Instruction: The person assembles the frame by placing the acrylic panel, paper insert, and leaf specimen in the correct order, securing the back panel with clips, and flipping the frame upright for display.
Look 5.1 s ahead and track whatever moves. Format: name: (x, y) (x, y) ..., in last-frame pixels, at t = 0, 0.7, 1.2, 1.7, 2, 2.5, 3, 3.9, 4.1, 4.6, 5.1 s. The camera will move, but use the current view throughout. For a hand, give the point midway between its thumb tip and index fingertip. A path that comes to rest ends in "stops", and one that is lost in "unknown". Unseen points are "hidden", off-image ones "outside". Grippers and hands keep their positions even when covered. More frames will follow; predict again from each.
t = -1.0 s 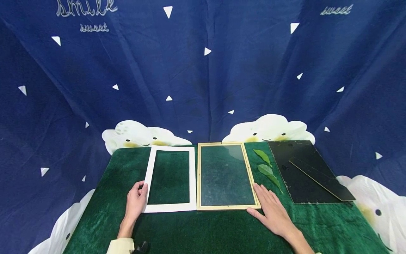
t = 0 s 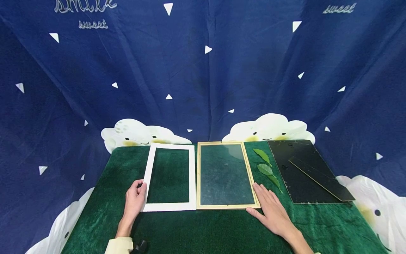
white paper mat insert: (170, 176) (169, 174) (175, 174) (178, 174) (179, 173) (183, 175) (187, 174) (195, 174) (198, 174) stops
left hand: (147, 182) (146, 181) (151, 181) (155, 180) (156, 180) (161, 180) (165, 179) (173, 180) (175, 180) (175, 178) (178, 177)

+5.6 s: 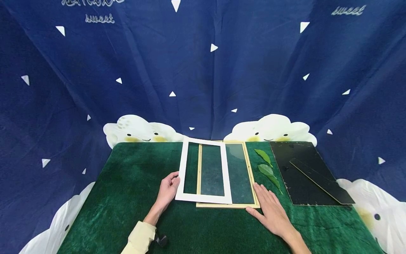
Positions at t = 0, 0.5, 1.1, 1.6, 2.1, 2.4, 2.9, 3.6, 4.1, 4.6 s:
white paper mat insert: (204, 169) (205, 169) (206, 169) (213, 170) (218, 169) (220, 170) (223, 170) stops
left hand: (182, 175) (182, 175) (183, 175) (190, 175) (196, 175) (199, 176) (203, 177) stops

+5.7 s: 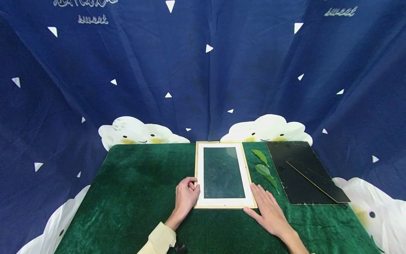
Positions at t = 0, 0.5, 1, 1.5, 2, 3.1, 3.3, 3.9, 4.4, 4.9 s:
left hand: (199, 183) (197, 179) (198, 180) (201, 187) (202, 190) stops

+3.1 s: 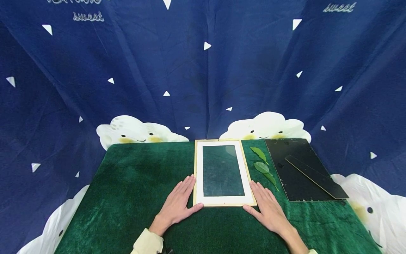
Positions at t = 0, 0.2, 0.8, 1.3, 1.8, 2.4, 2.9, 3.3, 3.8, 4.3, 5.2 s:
right hand: (248, 193) (248, 193) (254, 188) (263, 185) (273, 183) (276, 183) (276, 185) (277, 186) (276, 186) (276, 189) (277, 190)

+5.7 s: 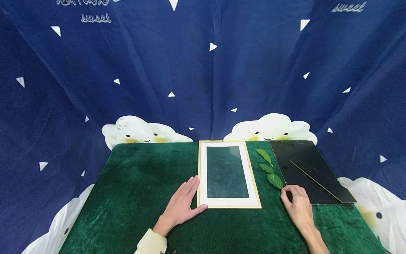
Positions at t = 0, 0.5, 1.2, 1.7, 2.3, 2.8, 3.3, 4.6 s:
green leaf with stem: (275, 181) (275, 180) (273, 180) (268, 181) (268, 182) (262, 180) (254, 177) (235, 158)
right hand: (285, 192) (285, 191) (284, 190) (279, 192) (278, 191) (273, 187) (265, 184) (245, 163)

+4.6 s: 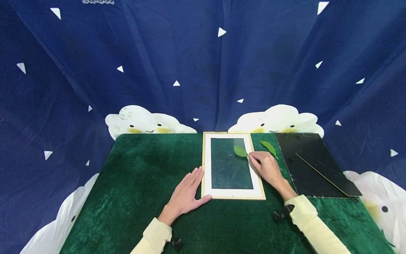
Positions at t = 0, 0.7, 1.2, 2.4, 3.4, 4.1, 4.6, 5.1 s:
green leaf with stem: (240, 151) (232, 145) (228, 144) stops
right hand: (250, 156) (242, 149) (238, 149) (235, 148) (235, 148) (238, 144) (244, 146) (248, 153)

